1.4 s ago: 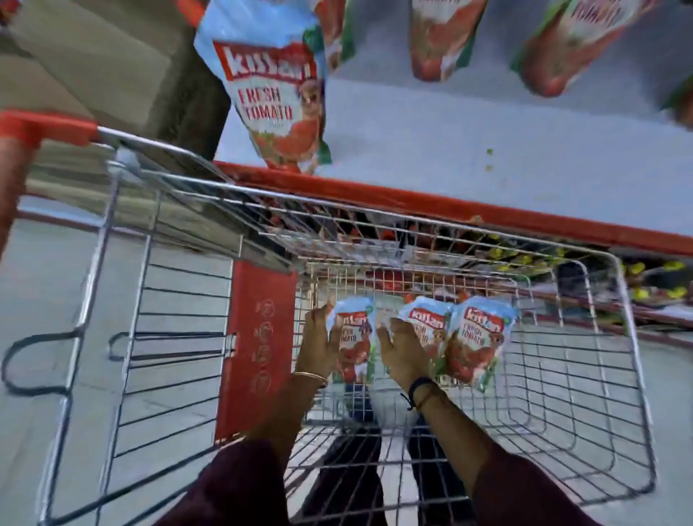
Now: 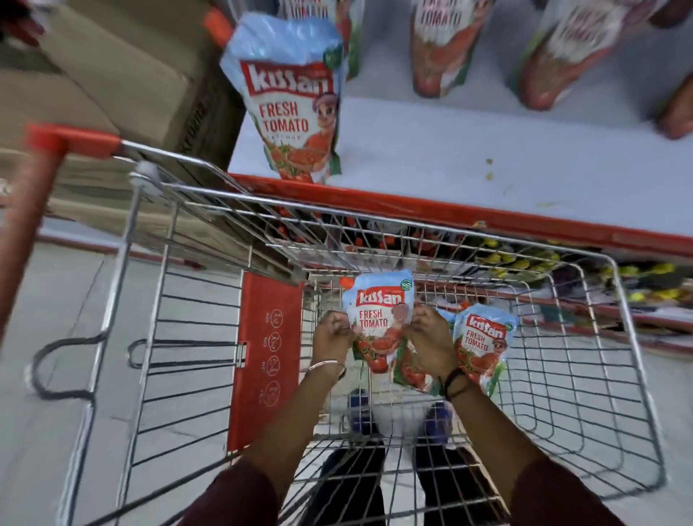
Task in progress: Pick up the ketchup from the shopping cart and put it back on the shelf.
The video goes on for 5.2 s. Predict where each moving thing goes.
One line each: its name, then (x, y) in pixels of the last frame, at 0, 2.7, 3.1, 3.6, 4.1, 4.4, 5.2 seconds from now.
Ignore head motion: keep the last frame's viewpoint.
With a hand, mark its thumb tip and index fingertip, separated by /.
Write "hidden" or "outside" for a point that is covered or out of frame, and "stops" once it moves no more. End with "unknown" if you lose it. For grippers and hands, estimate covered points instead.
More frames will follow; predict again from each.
Kissan tomato ketchup pouch: (378, 320) (439, 141) stops
Kissan tomato ketchup pouch: (414, 364) (424, 347) (400, 342) (408, 342) (485, 312) (605, 250) (620, 160)
left hand: (358, 332)/(350, 326) (402, 347)/(412, 347) (380, 346)/(380, 345) (395, 357)/(384, 340) (460, 335)/(454, 307) (549, 277)/(546, 243) (539, 177)/(556, 151)
right hand: (391, 327)/(401, 327) (432, 361)/(431, 354) (416, 349)/(427, 345) (419, 347)/(421, 345) (497, 320)/(510, 312) (610, 258)/(636, 240) (622, 173)/(673, 160)

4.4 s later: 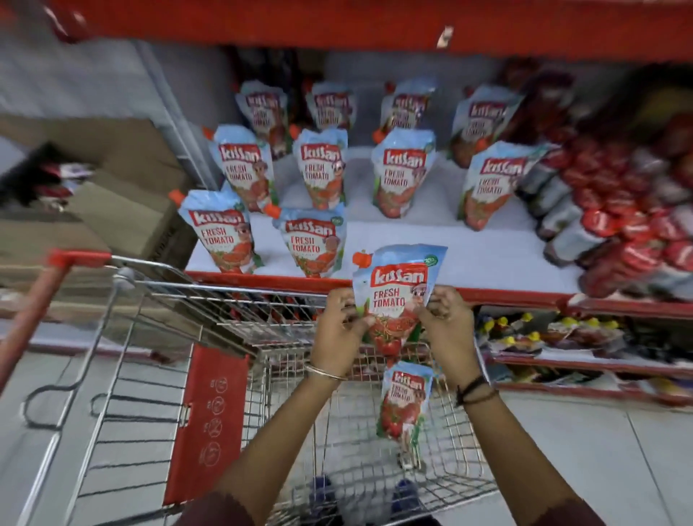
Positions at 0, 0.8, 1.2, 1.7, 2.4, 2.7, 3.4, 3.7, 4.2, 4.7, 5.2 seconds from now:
Kissan tomato ketchup pouch: (395, 297) (410, 247) stops
Kissan tomato ketchup pouch: (403, 401) (403, 401) (403, 401) (403, 401) (405, 399) (403, 394) (465, 323) (522, 262) (513, 240) (510, 251) (516, 248)
left hand: (374, 317)/(363, 296) (376, 259)/(376, 244) (389, 265)/(374, 241) (381, 349)/(372, 338) (390, 399)/(387, 402) (389, 403)/(384, 398) (438, 333)/(432, 328) (489, 272)/(490, 269) (487, 250)/(480, 250) (482, 261)/(479, 257) (493, 268)/(483, 247)
right hand: (408, 303)/(418, 290) (420, 254)/(434, 245) (417, 259)/(425, 247) (419, 360)/(420, 358) (414, 404)/(417, 412) (410, 401)/(417, 407) (481, 334)/(491, 332) (539, 269)/(548, 272) (532, 243)/(542, 246) (527, 259)/(543, 264) (527, 257)/(538, 265)

